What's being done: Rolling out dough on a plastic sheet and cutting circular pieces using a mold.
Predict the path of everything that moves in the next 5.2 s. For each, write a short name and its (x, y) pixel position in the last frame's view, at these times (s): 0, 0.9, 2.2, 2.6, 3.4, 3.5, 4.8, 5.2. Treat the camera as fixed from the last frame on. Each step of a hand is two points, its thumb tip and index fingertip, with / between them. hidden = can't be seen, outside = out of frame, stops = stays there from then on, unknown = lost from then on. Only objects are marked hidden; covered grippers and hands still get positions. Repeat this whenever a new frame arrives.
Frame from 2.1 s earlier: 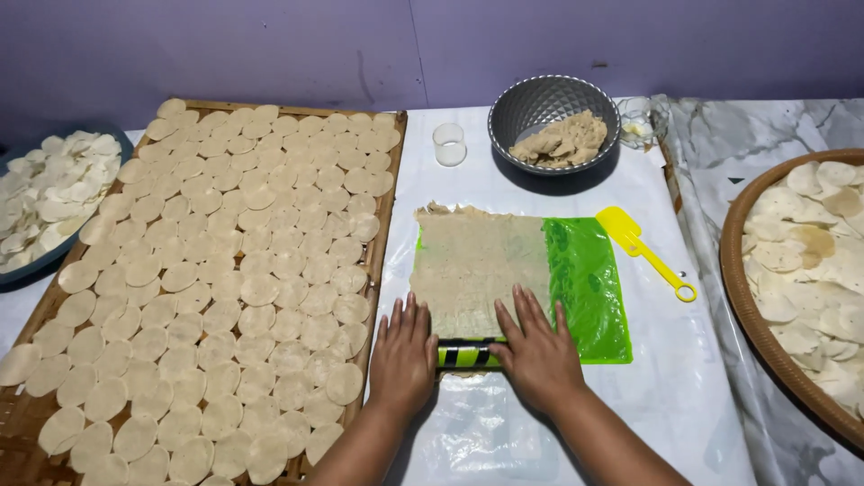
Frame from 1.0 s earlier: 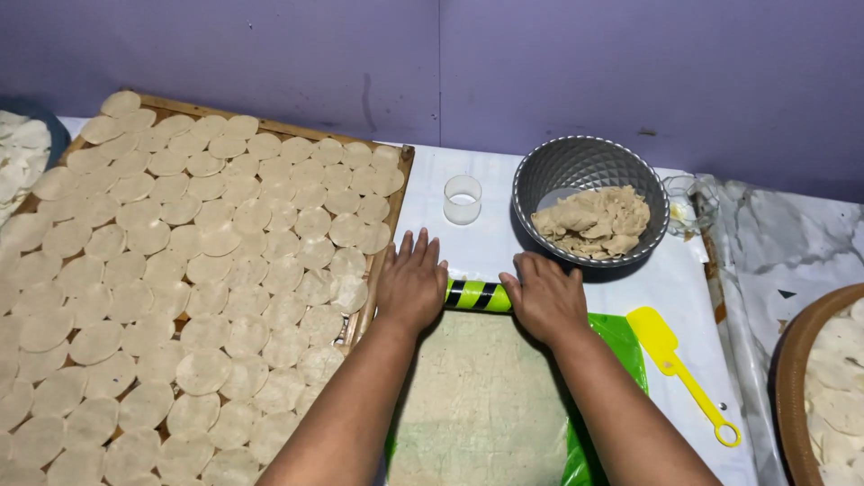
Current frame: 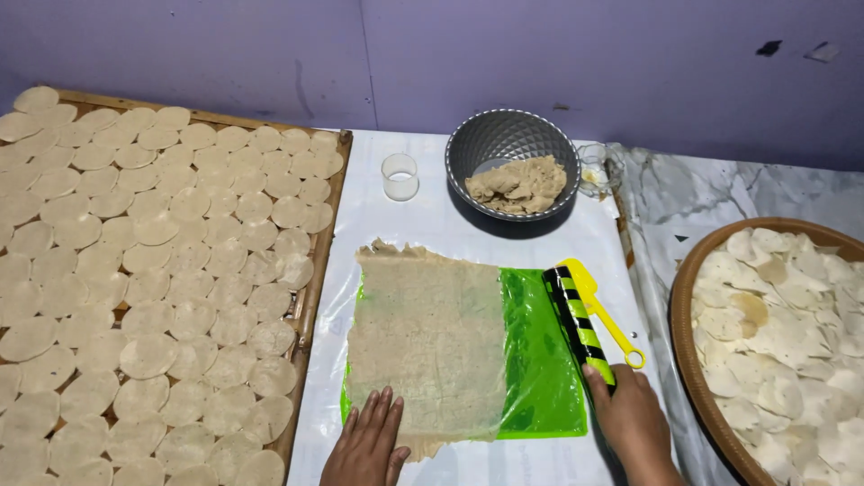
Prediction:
green and black striped rolling pin: (581, 328) (572, 304) (572, 304) (572, 304) (581, 324) (595, 319) (628, 355) (628, 355)
yellow plastic spatula: (597, 308) (402, 441) (425, 260) (416, 249) (608, 321) (608, 321) (425, 484) (397, 472)
strip of dough trimmings: (429, 447) (429, 447) (429, 447) (429, 447) (429, 447) (429, 447) (380, 446) (344, 455)
left hand: (408, 448)/(397, 404) outside/(387, 457) (397, 462)/(397, 442) (392, 458)/(392, 443) (398, 249)/(398, 242) (395, 248)/(396, 247) (375, 472)/(353, 440) (346, 466)/(348, 444)
right hand: (591, 373)/(612, 378) (418, 451)/(429, 443) (446, 268)/(440, 264) (430, 257)/(433, 252) (578, 359)/(613, 329) (589, 354)/(627, 328) outside outside

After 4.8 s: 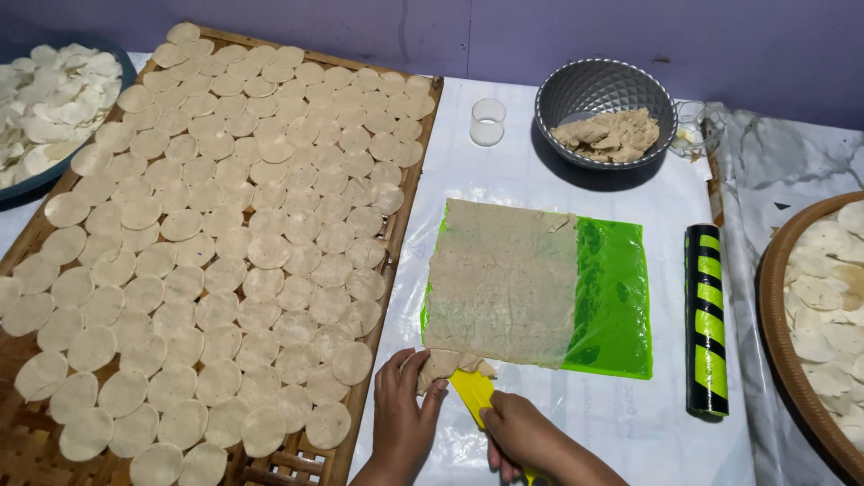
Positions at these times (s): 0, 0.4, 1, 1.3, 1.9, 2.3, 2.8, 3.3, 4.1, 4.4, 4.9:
green and black striped rolling pin: (706, 320) (706, 320) (706, 320) (706, 320) (710, 307) (704, 297) (686, 289) (594, 309) (585, 294) (584, 287) (568, 232)
yellow plastic spatula: (483, 408) (456, 397) (598, 409) (627, 428) (603, 437) stops
strip of dough trimmings: (448, 364) (417, 365) (417, 367) (503, 320) (531, 309) (548, 304) (570, 296) stops
left hand: (444, 383)/(425, 354) (419, 373)/(421, 356) (409, 385)/(418, 359) (507, 339)/(503, 318) (593, 293)/(568, 259) (623, 298)/(599, 256) (573, 242)/(550, 203) (549, 286)/(542, 254) (551, 280)/(540, 244) (536, 299)/(530, 261) (527, 184)/(521, 158)
right hand: (486, 414)/(486, 429) (467, 425)/(476, 422) (605, 437)/(617, 400) (663, 408)/(674, 375) (680, 355)/(713, 324) (683, 352)/(716, 317) (698, 350)/(715, 318) (598, 330)/(615, 288) (598, 297)/(616, 267) (596, 304)/(617, 273) (593, 197)/(610, 188)

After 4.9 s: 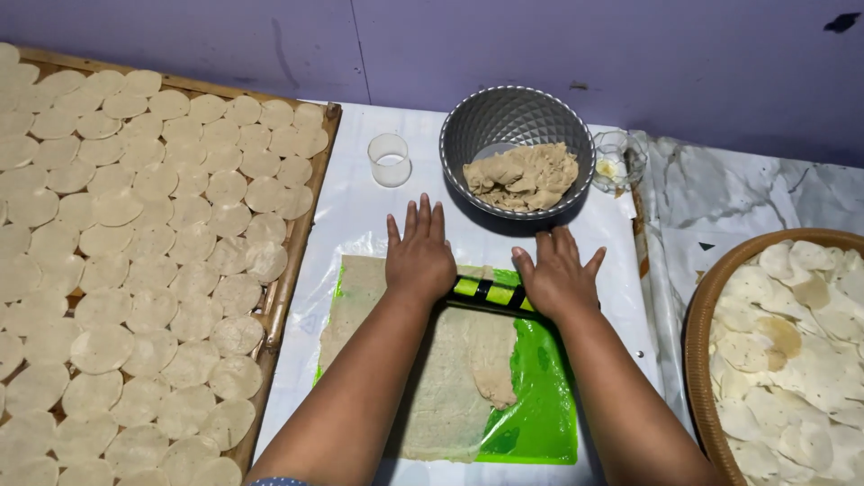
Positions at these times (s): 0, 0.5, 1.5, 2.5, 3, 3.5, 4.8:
green and black striped rolling pin: (493, 293) (503, 315) (487, 264) (498, 420) (491, 445) outside (486, 282)
left hand: (444, 240)/(438, 205) (448, 320)/(451, 291) (438, 201)/(425, 182) (455, 371)/(453, 322) (448, 365)/(428, 317) outside/(430, 440) (428, 225)/(419, 195)
right hand: (520, 248)/(541, 233) (538, 337)/(533, 301) (526, 290)/(529, 260) (527, 398)/(539, 361) (538, 386)/(550, 348) outside/(531, 445) (547, 237)/(558, 220)

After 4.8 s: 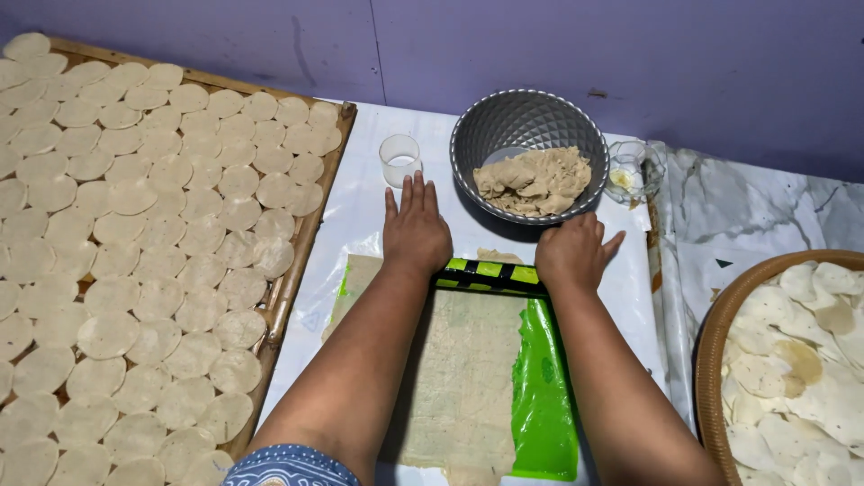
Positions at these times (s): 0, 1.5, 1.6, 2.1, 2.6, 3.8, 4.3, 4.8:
green and black striped rolling pin: (493, 277) (492, 352) stops
yellow plastic spatula: hidden (521, 271) (517, 268) (534, 271) (595, 350) outside outside outside
small dough scraps: (497, 255) (497, 255) (497, 255) (486, 256) (508, 258) outside outside (417, 482)
left hand: (437, 216)/(429, 185) (446, 349)/(436, 319) (452, 330)/(441, 311) (472, 242)/(475, 231) (497, 251)/(495, 248) outside (450, 478)/(453, 458) (415, 473)/(420, 429)
right hand: (558, 234)/(569, 218) (507, 270)/(509, 267) (507, 267)/(508, 265) (532, 273)/(532, 274) (601, 364)/(598, 357) outside/(645, 481) outside outside

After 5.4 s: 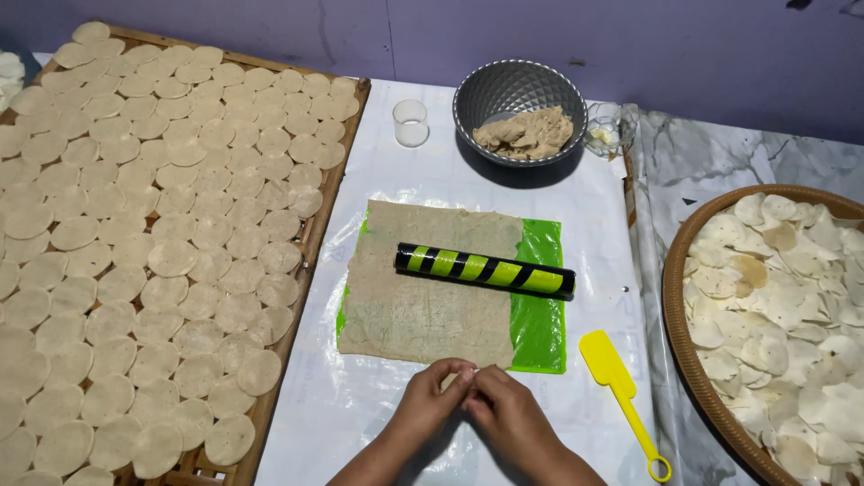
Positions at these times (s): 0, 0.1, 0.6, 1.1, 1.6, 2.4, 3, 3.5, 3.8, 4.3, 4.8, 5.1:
green and black striped rolling pin: (485, 271) (485, 271) (480, 272) (566, 270) (510, 334) (500, 271) (498, 231) (514, 275) (506, 317) (493, 357) (480, 348) (472, 240)
small dough scraps: (462, 381) (452, 398) (458, 363) (521, 331) (507, 309) (507, 309) hidden hidden hidden hidden hidden hidden
left hand: (471, 375)/(474, 374) (458, 386)/(456, 387) (458, 370)/(466, 342) (512, 330)/(516, 312) (471, 322)/(464, 290) (466, 215)/(460, 188) (472, 184)/(454, 168) (476, 283)/(476, 247) (484, 270)/(472, 243) (464, 337)/(451, 295) (418, 357)/(431, 321) (429, 246)/(431, 217)
right hand: (469, 404)/(466, 395) (466, 405)/(468, 409) (517, 294)/(518, 265) (601, 324)/(617, 292) (535, 356)/(540, 317) (526, 233)/(543, 218) (515, 198)/(533, 190) (533, 296)/(534, 262) (532, 288)/(533, 273) (511, 354)/(534, 311) (524, 374)/(524, 338) (509, 262)/(506, 231)

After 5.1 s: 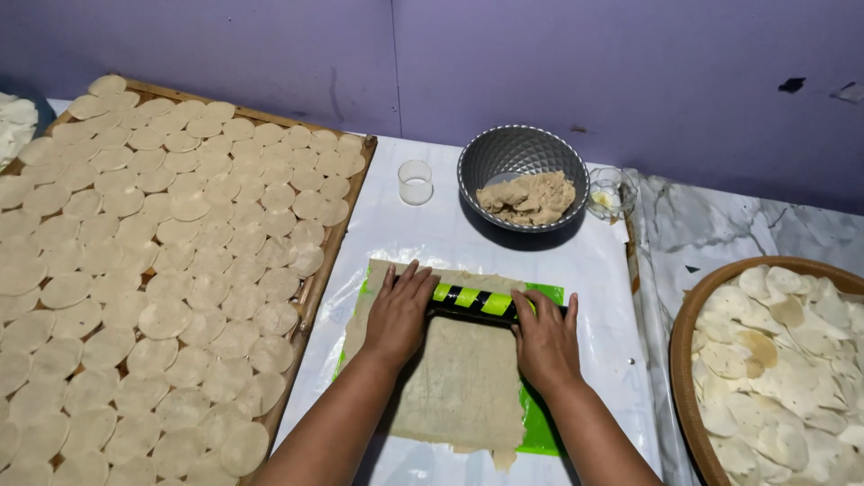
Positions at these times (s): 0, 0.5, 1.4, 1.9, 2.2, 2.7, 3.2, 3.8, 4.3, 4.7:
green and black striped rolling pin: (479, 302) (478, 272) (478, 265) (485, 271) (468, 267) (509, 323) (511, 322) (534, 352) (539, 352) (531, 342)
lump of dough: hidden hidden (502, 160) (542, 338) (533, 345) (544, 372) stops
left hand: (434, 308)/(437, 277) (461, 248)/(439, 212) (458, 294)/(448, 243) (451, 282)/(445, 259) (436, 283)/(428, 258) (471, 344)/(464, 308) (474, 344)/(466, 308) (514, 338)/(506, 315) (518, 330)/(510, 297) (493, 348)/(501, 316)
right hand: (517, 327)/(514, 294) (488, 287)/(501, 267) (511, 166)/(512, 156) (536, 374)/(559, 340) (541, 363)/(546, 341) (646, 372)/(629, 361) (569, 388)/(566, 383) (578, 334)/(581, 355) (575, 331)/(582, 321) (573, 376)/(584, 327)

